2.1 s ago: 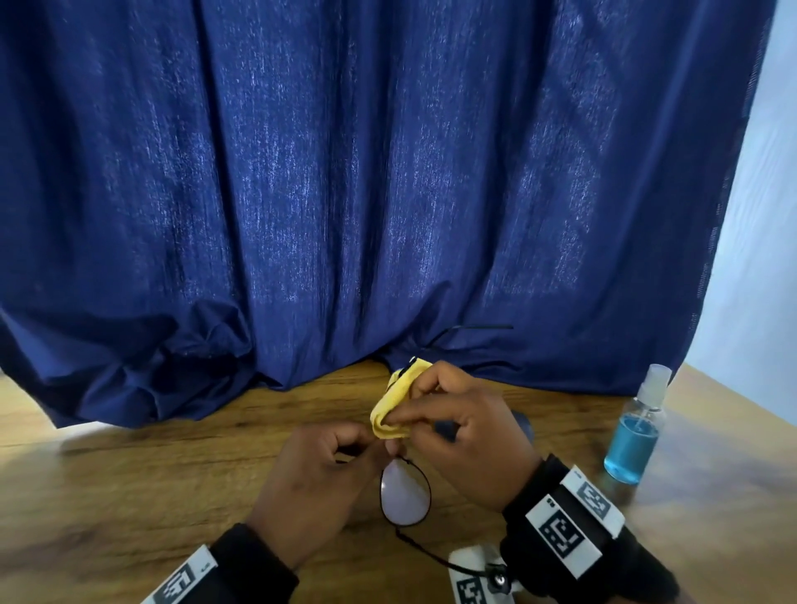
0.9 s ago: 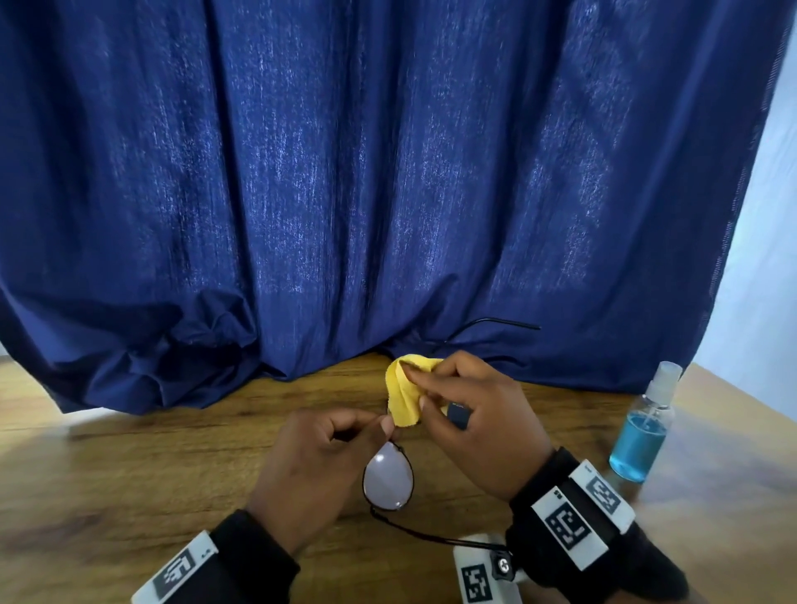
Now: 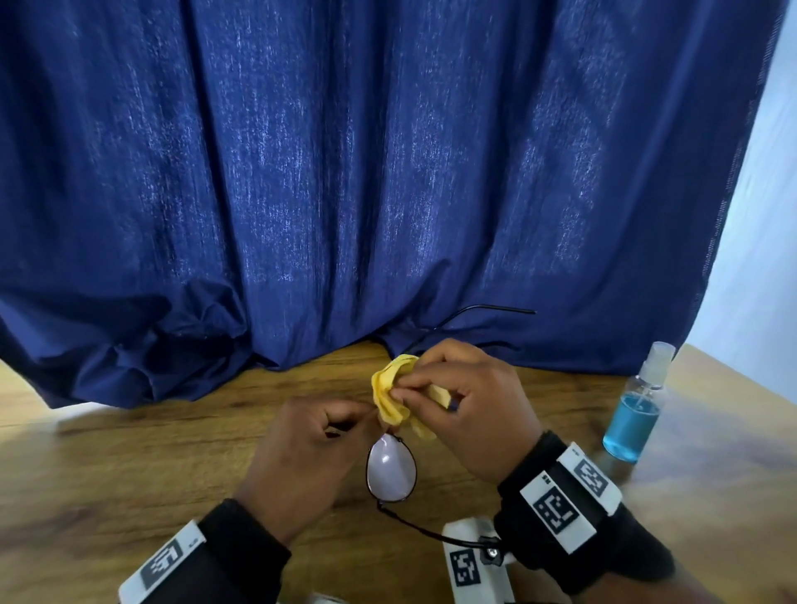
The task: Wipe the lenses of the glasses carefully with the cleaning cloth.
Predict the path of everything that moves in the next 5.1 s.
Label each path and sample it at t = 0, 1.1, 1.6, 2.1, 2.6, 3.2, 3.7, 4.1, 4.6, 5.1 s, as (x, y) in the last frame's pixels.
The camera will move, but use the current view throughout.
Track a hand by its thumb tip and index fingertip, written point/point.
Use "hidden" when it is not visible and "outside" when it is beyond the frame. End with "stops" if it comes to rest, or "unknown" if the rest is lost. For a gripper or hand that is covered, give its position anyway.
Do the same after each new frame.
black thin-framed eyeglasses: (391, 430) (385, 417) (381, 408) (379, 413) (380, 413) (391, 422) (388, 420) (394, 427) stops
yellow cleaning cloth: (398, 390) (385, 370) (384, 384) (381, 394) (393, 399) (399, 390) (413, 389) (409, 389) (418, 392) (421, 384)
left hand: (387, 412)/(403, 424) (377, 395)/(393, 420) (373, 392)/(394, 393) (365, 383)/(391, 389) (366, 387)/(388, 403) (384, 405)/(398, 433) (381, 405)/(400, 422) (384, 414)/(402, 429) (393, 417)/(408, 439) (394, 414)/(407, 433)
right hand: (398, 389)/(398, 383) (433, 379)/(380, 369) (421, 387)/(384, 382) (390, 400)/(380, 391) (410, 385)/(405, 387) (408, 380)/(422, 378) (429, 376)/(453, 383) (420, 376)/(447, 387) (429, 373)/(455, 382) (439, 366)/(461, 377)

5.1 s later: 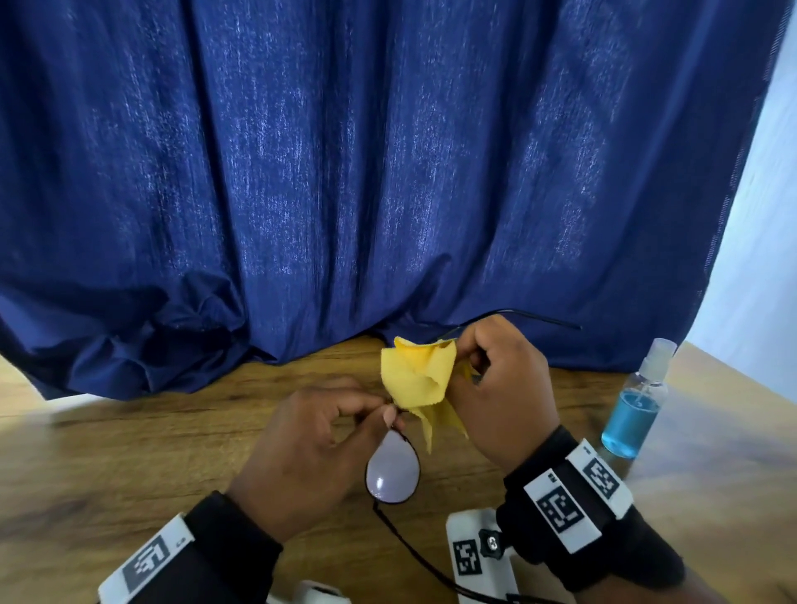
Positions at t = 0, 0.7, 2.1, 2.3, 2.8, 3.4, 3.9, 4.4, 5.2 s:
yellow cleaning cloth: (420, 379) (420, 398) (418, 398) (427, 387) (427, 391) (412, 398) (423, 386) (422, 387) (410, 406)
left hand: (392, 408)/(405, 427) (379, 410)/(392, 429) (376, 408)/(393, 434) (394, 416)/(410, 436) (393, 416)/(408, 433) (380, 418)/(397, 435) (394, 420)/(408, 437) (389, 417)/(402, 434) (389, 404)/(380, 442)
right hand: (438, 360)/(461, 371) (435, 380)/(453, 386) (431, 380)/(455, 386) (444, 362)/(466, 376) (445, 363)/(465, 379) (427, 380)/(454, 395) (444, 365)/(474, 393) (447, 361)/(476, 389) (414, 387)/(464, 407)

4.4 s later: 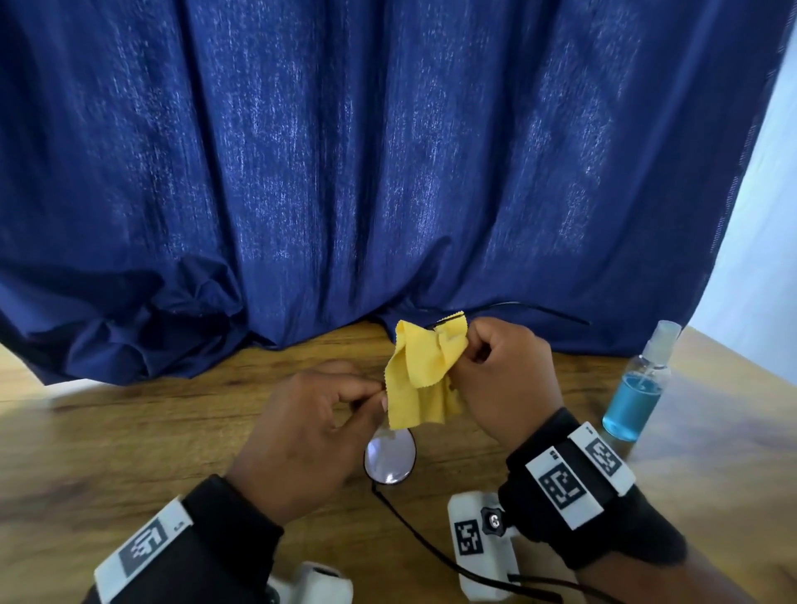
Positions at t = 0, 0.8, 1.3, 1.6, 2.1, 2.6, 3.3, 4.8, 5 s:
black thin-framed eyeglasses: (394, 418) (393, 419) (395, 414) (391, 409) (382, 382) (390, 405) (388, 402) (346, 353) (339, 347)
yellow cleaning cloth: (422, 370) (410, 389) (407, 394) (421, 369) (415, 390) (413, 390) (427, 364) (367, 401) (368, 402)
left hand: (388, 399)/(402, 416) (388, 387)/(380, 424) (387, 392)/(392, 415) (385, 385)/(387, 413) (370, 370)/(387, 384) (384, 385)/(396, 409) (380, 383)/(390, 404) (328, 341)/(351, 348) (321, 336)/(343, 347)
right hand: (448, 343)/(477, 371) (414, 370)/(464, 389) (417, 369)/(468, 388) (448, 343)/(491, 372) (432, 361)/(474, 380) (428, 365)/(463, 388) (453, 338)/(490, 368) (364, 401)/(369, 396) (409, 352)/(397, 384)

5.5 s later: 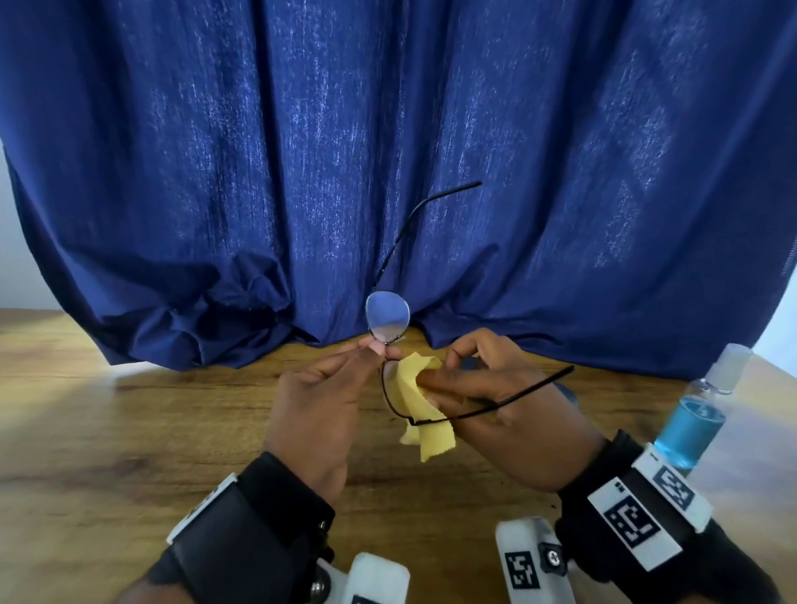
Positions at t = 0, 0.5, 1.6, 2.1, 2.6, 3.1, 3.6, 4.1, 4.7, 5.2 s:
black thin-framed eyeglasses: (392, 352) (392, 352) (411, 366) (402, 352) (403, 356) (418, 369) (415, 371) (404, 362) (409, 366) (425, 377)
yellow cleaning cloth: (423, 403) (425, 400) (423, 418) (433, 402) (469, 380) (433, 407) (426, 422) (453, 424) (459, 435) (453, 416)
left hand: (378, 342)/(398, 348) (380, 345)/(399, 348) (399, 361)/(413, 368) (390, 346)/(405, 353) (393, 354)/(395, 347) (411, 371)/(419, 375) (407, 368)/(414, 374) (394, 360)/(403, 362) (399, 365)/(404, 368) (419, 378)/(428, 386)
right hand: (429, 401)/(410, 384) (439, 427)/(408, 392) (418, 440)/(406, 429) (435, 419)/(424, 421) (452, 372)/(458, 350) (430, 402)/(425, 382) (432, 423)/(427, 406) (443, 411)/(441, 402) (445, 419)/(447, 412) (436, 401)/(449, 399)

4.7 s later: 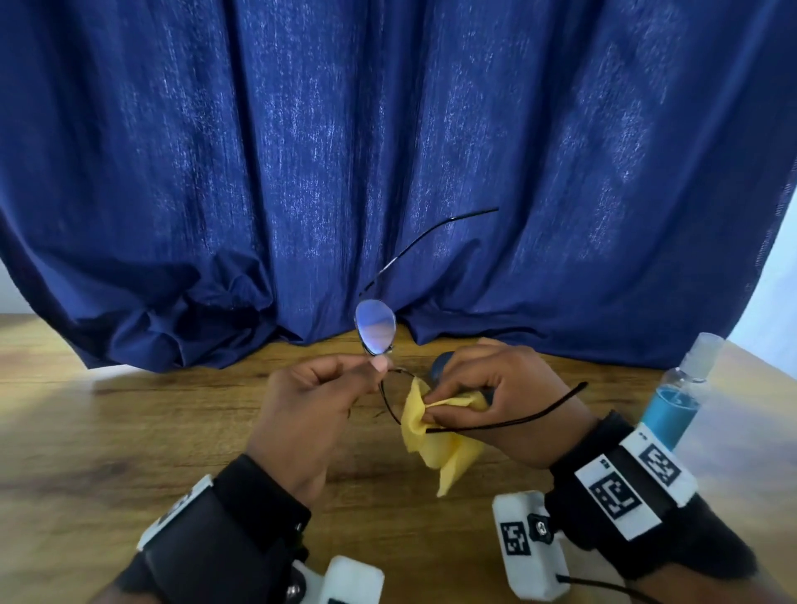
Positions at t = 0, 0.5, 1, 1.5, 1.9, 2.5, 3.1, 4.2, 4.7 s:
black thin-framed eyeglasses: (389, 362) (405, 373) (403, 368) (393, 358) (394, 357) (406, 370) (393, 359) (400, 365) (401, 367)
yellow cleaning cloth: (438, 430) (432, 411) (440, 416) (446, 414) (448, 412) (437, 423) (433, 414) (453, 421) (435, 415)
left hand: (378, 362)/(384, 364) (398, 374)/(408, 381) (396, 367)/(407, 373) (383, 358)/(397, 362) (386, 358)/(399, 363) (395, 369)/(406, 374) (382, 360)/(392, 363) (391, 362)/(399, 369) (396, 364)/(406, 373)
right hand: (424, 414)/(427, 406) (415, 396)/(428, 394) (410, 394)/(445, 386) (414, 383)/(470, 394) (416, 380)/(476, 390) (399, 419)/(468, 409) (407, 427)/(482, 407) (420, 400)/(486, 396) (404, 406)/(473, 402)

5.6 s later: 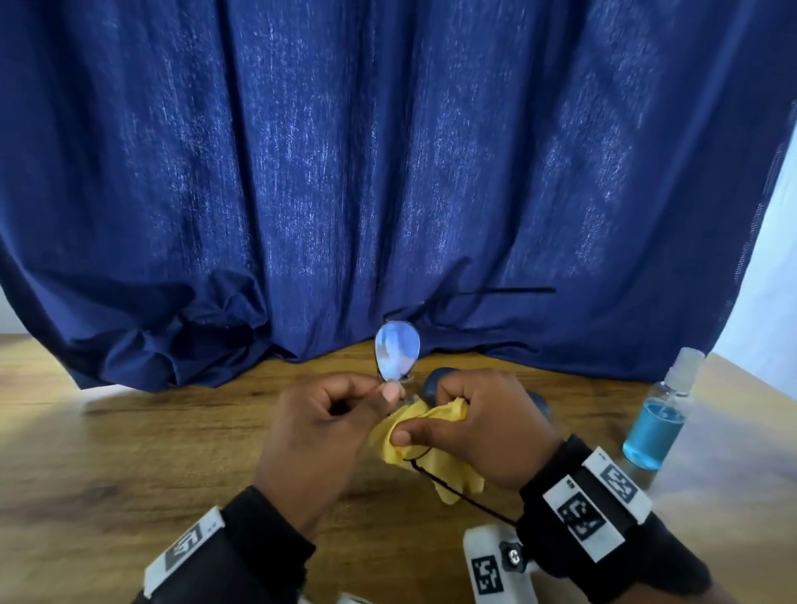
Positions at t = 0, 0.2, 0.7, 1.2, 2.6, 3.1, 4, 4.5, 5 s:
black thin-framed eyeglasses: (402, 387) (381, 372) (337, 314) (363, 345) (413, 387) (424, 411) (417, 403) (415, 402) (408, 396)
yellow cleaning cloth: (423, 442) (436, 433) (458, 418) (413, 445) (474, 344) (457, 379) (439, 383) (443, 386) (446, 383)
left hand: (393, 385)/(401, 394) (374, 371)/(383, 379) (317, 324)/(316, 310) (350, 354)/(350, 351) (397, 375)/(415, 391) (423, 397)/(437, 415) (409, 393)/(426, 412) (408, 397)/(429, 412) (396, 385)/(418, 408)
right hand: (397, 443)/(465, 427) (408, 422)/(467, 420) (445, 371)/(441, 350) (410, 430)/(405, 421) (475, 335)/(477, 325) (448, 347)/(463, 335) (438, 366)/(425, 348) (438, 370)/(427, 354) (442, 369)/(439, 361)

